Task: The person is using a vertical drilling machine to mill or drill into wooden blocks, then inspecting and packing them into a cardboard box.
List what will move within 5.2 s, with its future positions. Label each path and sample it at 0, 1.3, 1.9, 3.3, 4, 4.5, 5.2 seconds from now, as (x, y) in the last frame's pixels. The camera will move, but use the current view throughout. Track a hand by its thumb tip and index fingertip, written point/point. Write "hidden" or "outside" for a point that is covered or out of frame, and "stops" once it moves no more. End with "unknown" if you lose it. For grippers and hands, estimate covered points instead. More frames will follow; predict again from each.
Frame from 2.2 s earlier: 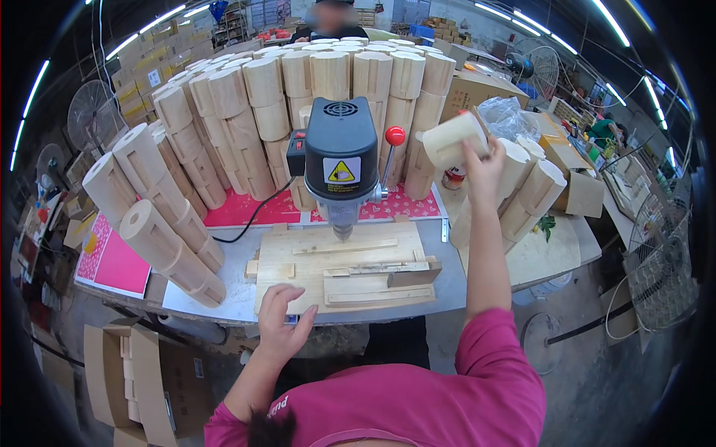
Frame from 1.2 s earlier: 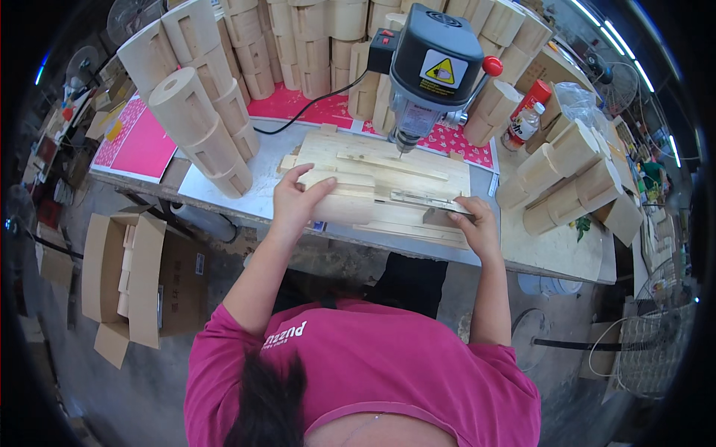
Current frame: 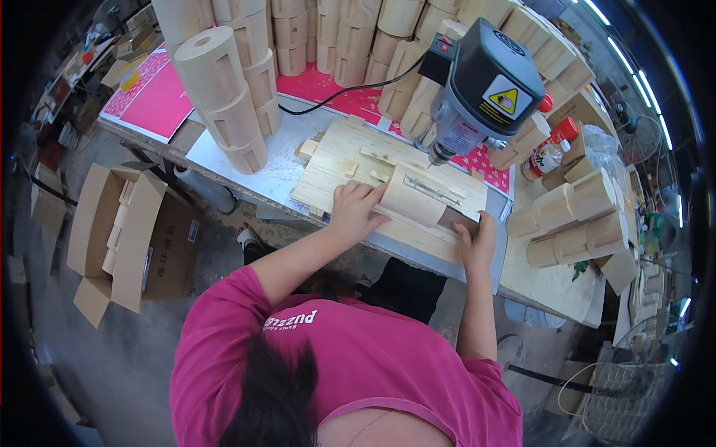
slotted wooden cylinder: (413, 198) (403, 178) (404, 177) (423, 185) (397, 200) (297, 199) (355, 229)
wooden drilling jig: (441, 225) (433, 204) (433, 203) (448, 210) (432, 231) (386, 270) (414, 255)
drill press feed lever with red knob: (543, 104) (535, 162) (507, 197) (524, 189) (542, 104) stops
left hand: (385, 220)/(384, 185) (372, 197)/(377, 168) (372, 198)/(377, 170) (390, 202)/(394, 177) (366, 213)/(367, 190) (271, 173)/(273, 186) (342, 194)/(335, 210)
right hand: (457, 223)/(479, 211) (535, 148)/(530, 156) (504, 178)/(499, 178) (506, 175)/(504, 169) (457, 229)/(461, 216) (432, 267)/(435, 258) (452, 263)/(458, 247)

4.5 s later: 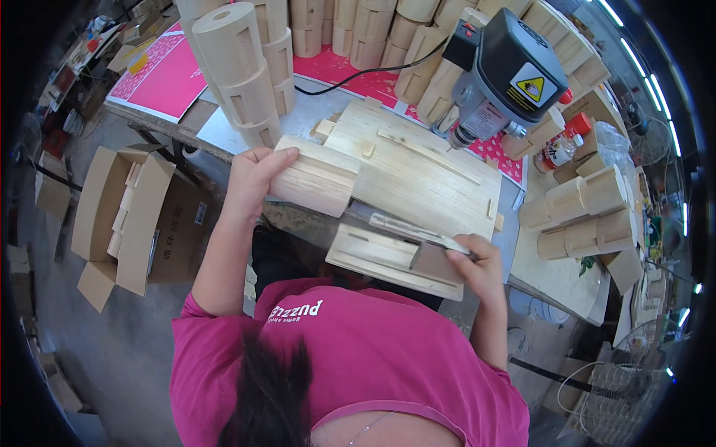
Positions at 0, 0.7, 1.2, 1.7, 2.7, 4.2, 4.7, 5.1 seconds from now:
slotted wooden cylinder: (314, 177) (373, 209) (425, 193) (428, 164) (418, 160) (439, 168) stops
wooden drilling jig: (401, 253) (431, 238) (452, 218) (456, 189) (445, 187) (463, 195) stops
drill press feed lever with red knob: (564, 97) (564, 97) (564, 97) (564, 97) (553, 160) (504, 187) (579, 122) (565, 95)
left hand: (289, 149)/(290, 162) (361, 172)/(353, 189) (395, 214)/(398, 180) (395, 184)/(400, 154) (385, 179)/(390, 153) (406, 188)/(411, 163) (406, 186)/(405, 165) (412, 184)/(412, 163)
right hand: (448, 251)/(451, 243) (468, 248)/(474, 232) (469, 217)/(479, 204) (471, 187)/(482, 173) (551, 145)/(542, 156) (498, 179)/(494, 172) (563, 105)/(555, 113) (511, 154)/(507, 145)

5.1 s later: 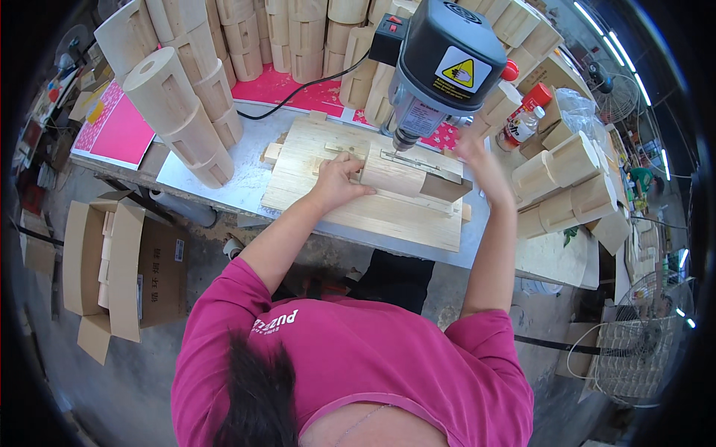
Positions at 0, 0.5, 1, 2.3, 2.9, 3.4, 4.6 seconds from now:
slotted wooden cylinder: (394, 171) (254, 211) (278, 222) (380, 169) (371, 166) (373, 166) (395, 175)
wooden drilling jig: (425, 193) (377, 268) (376, 236) (413, 188) (403, 189) (405, 189) (424, 194)
drill press feed lever with red knob: (508, 72) (508, 72) (508, 72) (508, 72) (514, 71) (463, 179) (462, 181)
left hand: (369, 192)/(366, 170) (236, 203)/(233, 199) (250, 194)/(256, 207) (353, 194)/(351, 163) (343, 191)/(343, 164) (343, 191)/(344, 163) (366, 196)/(366, 171)
right hand: (464, 144)/(460, 135) (411, 237)/(411, 236) (424, 239)/(428, 222) (432, 182)/(438, 167) (503, 51)/(494, 53) (457, 170)/(454, 160) (458, 171)/(451, 167)

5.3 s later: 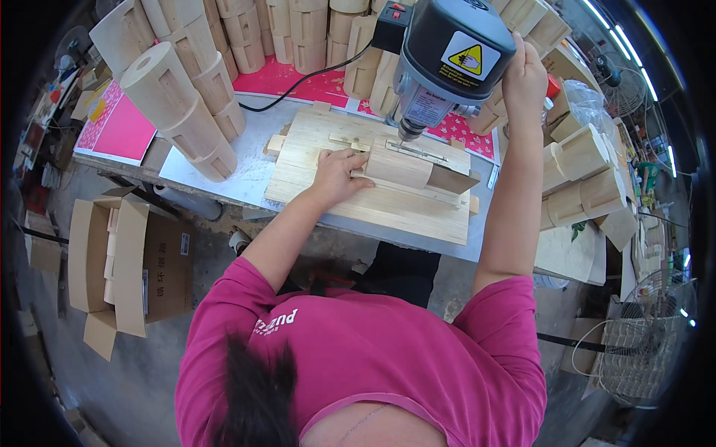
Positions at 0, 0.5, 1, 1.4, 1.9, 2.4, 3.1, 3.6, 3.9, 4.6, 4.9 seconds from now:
slotted wooden cylinder: (399, 165) (383, 191) (285, 179) (271, 202) (59, 94) (117, 45) (129, 44) (126, 39) (59, 136) hidden (62, 309)
wooden drilling jig: (431, 187) (420, 220) (506, 207) (498, 200) (494, 209) (490, 198) (485, 212) stops
stack of three wooden cylinders: (181, 116) (181, 116) (181, 116) (181, 116) (181, 116) (181, 116) (181, 116) (181, 108) (159, 161) (68, 263) (80, 255)
left hand: (370, 184)/(371, 157) (351, 202)/(353, 176) (251, 170)/(285, 163) (234, 182)/(271, 168) (99, 73)/(83, 52) (148, 6)/(120, 14) (163, 8)/(134, 1) (165, 13)/(131, 2) (97, 84)/(57, 77) (41, 314)/(40, 329) (67, 311)/(67, 322)
right hand: (518, 39)/(511, 42) (446, 211)/(451, 196) (530, 224)/(523, 223) (514, 214)/(524, 216) (527, 224)/(533, 221) (490, 217)/(488, 213) (245, 165)/(257, 135) (201, 162)/(229, 116) (191, 197)/(207, 145) (103, 232)/(79, 213) (102, 228)/(81, 221)

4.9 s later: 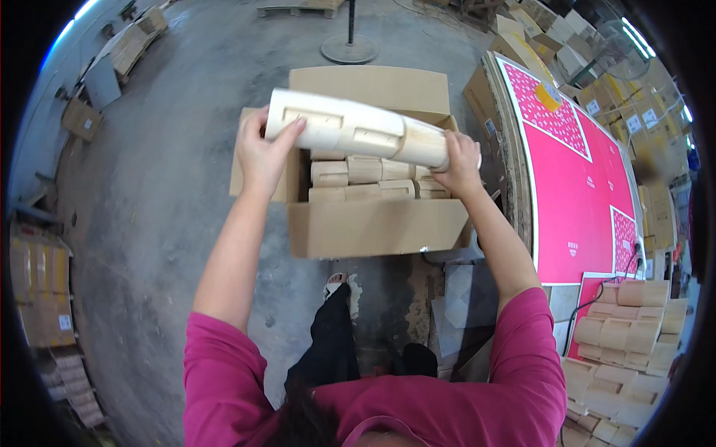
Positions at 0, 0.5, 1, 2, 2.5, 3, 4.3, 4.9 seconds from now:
slotted wooden cylinder: (304, 121) (324, 144) (324, 143) (321, 150) stops
stack of four wooden cylinders: hidden hidden hidden (590, 384) (579, 380) (576, 258) (364, 188) hidden
left hand: (299, 120)/(274, 111) (318, 138)/(306, 140) (315, 134)/(294, 135) unknown
right hand: (436, 169)/(448, 131) (422, 153)/(417, 127) (431, 157)/(435, 128) (527, 352)/(542, 368) (513, 349)/(538, 348) (523, 300)/(555, 291) (425, 268)/(430, 251) (531, 371)/(547, 387)

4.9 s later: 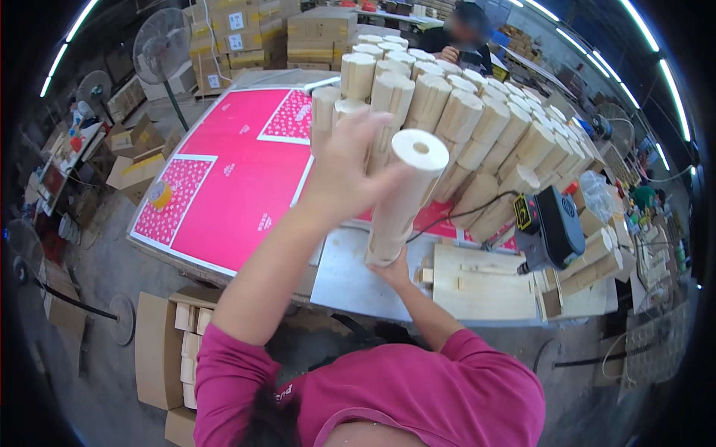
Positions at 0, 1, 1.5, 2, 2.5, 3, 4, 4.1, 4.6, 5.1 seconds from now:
stack of four wooden cylinders: (398, 203) (175, 384) (217, 371) (229, 363) stops
left hand: (391, 170)/(372, 119) (176, 410)/(157, 417) (213, 408)/(220, 411) (206, 400)/(220, 400) (208, 397)/(216, 396) (204, 393)/(190, 401) (217, 361)/(208, 366) (212, 364)/(203, 368) (193, 360)/(176, 360) (208, 366)/(192, 368)
right hand: (370, 264)/(395, 240) (216, 315)/(192, 308) (230, 317)/(212, 319) (214, 330)/(205, 319) (220, 325)/(214, 322) (209, 335)/(199, 335) (216, 322)/(202, 314) (215, 322)/(199, 314) (193, 326)/(178, 315) (203, 335)/(190, 321)

